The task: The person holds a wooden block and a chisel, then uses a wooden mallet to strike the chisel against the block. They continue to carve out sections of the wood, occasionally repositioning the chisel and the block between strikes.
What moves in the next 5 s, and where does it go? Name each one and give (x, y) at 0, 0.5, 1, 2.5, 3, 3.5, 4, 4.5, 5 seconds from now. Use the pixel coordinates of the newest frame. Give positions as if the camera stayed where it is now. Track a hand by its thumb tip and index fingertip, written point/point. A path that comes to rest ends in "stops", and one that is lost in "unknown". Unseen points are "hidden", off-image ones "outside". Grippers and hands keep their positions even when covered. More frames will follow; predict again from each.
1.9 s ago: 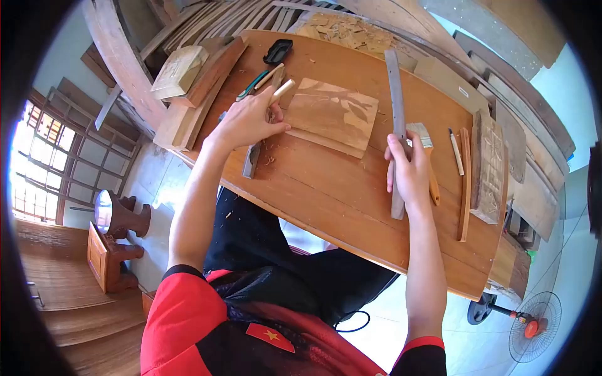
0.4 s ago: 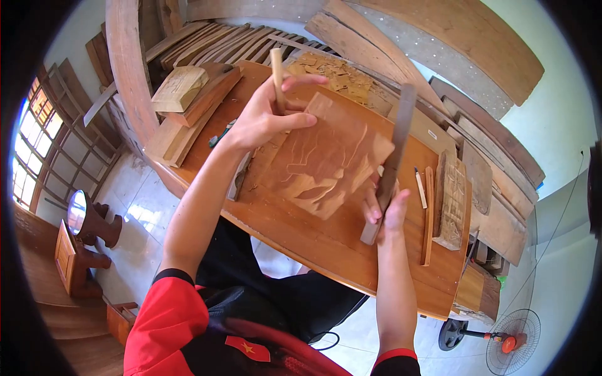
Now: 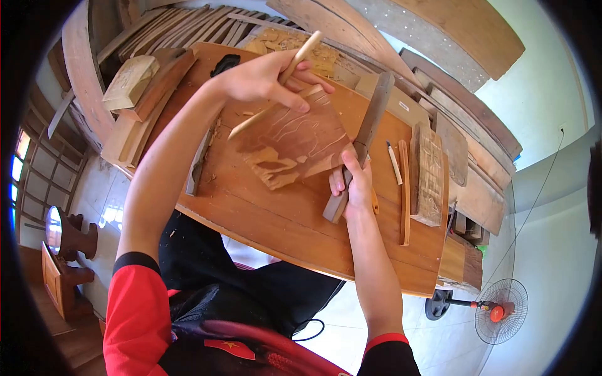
carved wooden board: (293, 139) (296, 133) (300, 129) (302, 132) (302, 132) (301, 134) (301, 141) (296, 153) (293, 163)
chisel with pale wooden handle: (293, 64) (266, 73) (245, 81) (246, 85) (246, 83) (246, 85) (247, 85) (250, 98) (249, 107)
long dark wooden mallet stick: (362, 146) (360, 147) (359, 147) (362, 148) (362, 148) (359, 148) (357, 147) (357, 155) (352, 160)
left hand: (304, 105)/(298, 74) (285, 76)/(285, 59) (263, 115)/(255, 94) (264, 86)/(259, 97) (264, 87)/(255, 98) (265, 90)/(255, 98) (267, 95)/(255, 98) (268, 103)/(258, 106) (263, 116)/(262, 119)
right hand: (345, 150)/(348, 142) (338, 150)/(348, 145) (335, 149)/(348, 147) (340, 148)/(353, 150) (339, 149)/(352, 151) (337, 152)/(349, 152) (344, 145)/(347, 155) (336, 149)/(347, 155) (330, 152)/(343, 156)

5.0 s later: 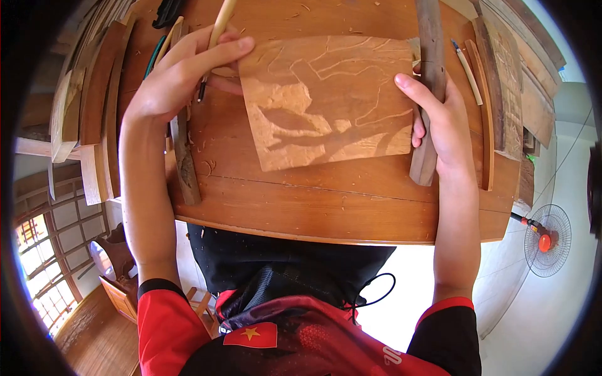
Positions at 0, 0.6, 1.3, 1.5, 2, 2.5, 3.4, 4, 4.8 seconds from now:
carved wooden board: (329, 100) (325, 116) (321, 125) (324, 130) stops
chisel with pale wooden handle: (215, 39) (214, 53) (200, 22) (205, 3) (310, 24) (310, 21) (360, 57) (361, 52) (327, 35)
long dark wooden mallet stick: (432, 85) (436, 78) (426, 70) (429, 76) (424, 77) (422, 59) (422, 88) (421, 82) (422, 81)
left hand: (247, 42)/(249, 45) (246, 73)/(235, 75) (231, 45)/(204, 50) outside outside (314, 27)/outside (366, 64)/(371, 29) (364, 66)/(369, 25) (333, 43)/(330, 26)
right hand: (396, 76)/(410, 75) (388, 86)/(418, 88) (393, 79)/(412, 83) (393, 79)/(413, 83) (384, 87)/(410, 82) (391, 89)/(412, 79) (394, 75)/(405, 79) stops

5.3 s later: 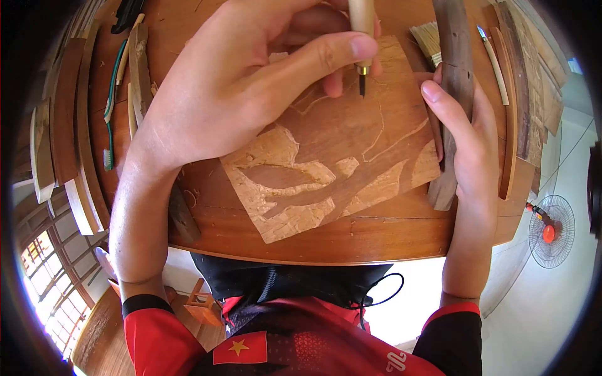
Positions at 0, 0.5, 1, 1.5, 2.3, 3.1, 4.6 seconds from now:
chisel with pale wooden handle: (362, 33) (387, 49) (386, 51) (400, 47) (413, 55) (412, 61) (390, 53)
long dark wooden mallet stick: (457, 89) (457, 92) (457, 91) (530, 95) (536, 108) (526, 109) (517, 98)
left hand: (376, 55)/(368, 33) (398, 75)/(394, 44) (402, 85)/(394, 49) (416, 91)/(404, 44) (395, 78)/(401, 50) (410, 90)/(421, 66) (389, 75)/(386, 59)
right hand: (424, 79)/(433, 77) (425, 80)/(430, 76) (427, 80)/(430, 76) (549, 86)/(506, 49) (545, 134)/(512, 101) (536, 136)/(503, 113) (543, 116)/(507, 107)

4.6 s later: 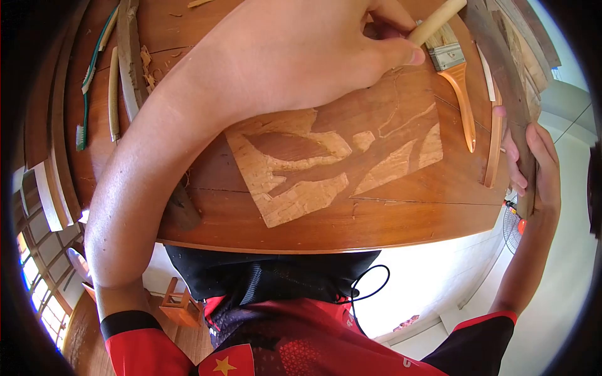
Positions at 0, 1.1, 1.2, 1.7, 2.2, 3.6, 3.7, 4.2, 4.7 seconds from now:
carved wooden board: (336, 130) (336, 130) (336, 130) (336, 130) (336, 130) (336, 130) (336, 130) (318, 161) (313, 153)
chisel with pale wooden handle: (423, 33) (408, 25) (407, 25) (399, 27) (393, 28) (384, 27) (379, 31) (371, 36) (367, 48)
long dark wooden mallet stick: (510, 94) (535, 68) (537, 66) (546, 60) (549, 55) (501, 125) (475, 137) (396, 183) (514, 114)
left hand: (425, 51)/(413, 39) (418, 51)/(381, 36) (417, 53)/(380, 39) (407, 51)/(371, 37) (406, 53)/(369, 39) (407, 60)/(367, 47) (384, 58)/(348, 34) (371, 87)/(328, 66) (362, 91)/(322, 62)
right hand: (534, 111)/(499, 102) (550, 84)/(521, 77) (555, 74)/(524, 69) (553, 59)/(521, 58) unknown

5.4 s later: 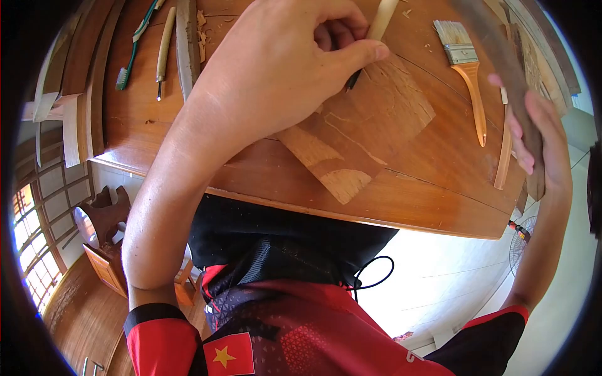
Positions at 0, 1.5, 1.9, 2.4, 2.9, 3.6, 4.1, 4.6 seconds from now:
carved wooden board: (346, 111) (346, 111) (346, 111) (346, 111) (346, 111) (327, 103) (332, 99) (332, 99)
chisel with pale wooden handle: (375, 34) (358, 35) (346, 27) (340, 32) (339, 37) (355, 25) (394, 40) (381, 37)
long dark wooden mallet stick: (513, 85) (534, 28) hidden hidden hidden (464, 58) (496, 96) (492, 80)
left hand: (389, 52)/(360, 37) (364, 47)/(337, 50) (359, 47)/(321, 60) (357, 49)/(318, 63) (361, 54)/(325, 69) (358, 56)/(326, 57) (384, 69)/(342, 55) (383, 60)/(348, 56)

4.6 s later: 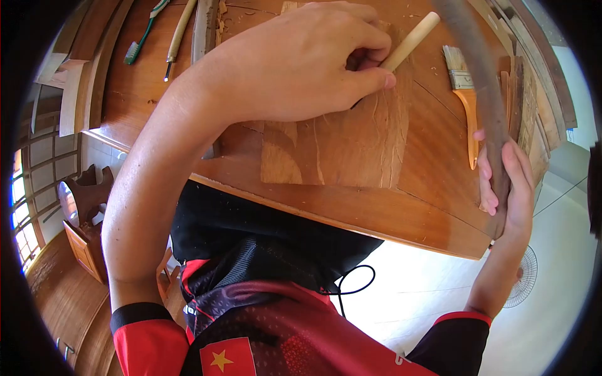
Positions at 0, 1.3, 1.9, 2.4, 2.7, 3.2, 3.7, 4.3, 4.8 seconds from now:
chisel with pale wooden handle: (399, 56) (370, 68) (368, 71) (365, 72) (404, 27) (357, 45) (379, 56) (381, 67) (382, 65)
long dark wooden mallet stick: (490, 108) (507, 87) (513, 84) (521, 80) (493, 97) (460, 99) (459, 95) (487, 80) (494, 81)
left hand: (398, 78)/(365, 68) (380, 76)/(334, 81) (376, 76)/(328, 80) (380, 69)/(336, 77) (413, 41)/(386, 48) (350, 75)/(341, 62) (367, 80)/(353, 58) (388, 79)/(363, 73) (393, 78)/(368, 71)
right hand: (511, 137)/(476, 133) (518, 77)/(491, 83) (532, 70)/(493, 75) (525, 74)/(497, 73) (511, 87)/(468, 75) (480, 92)/(433, 79) (474, 93)/(429, 75) (492, 20)/(447, 26) (498, 39)/(453, 28)

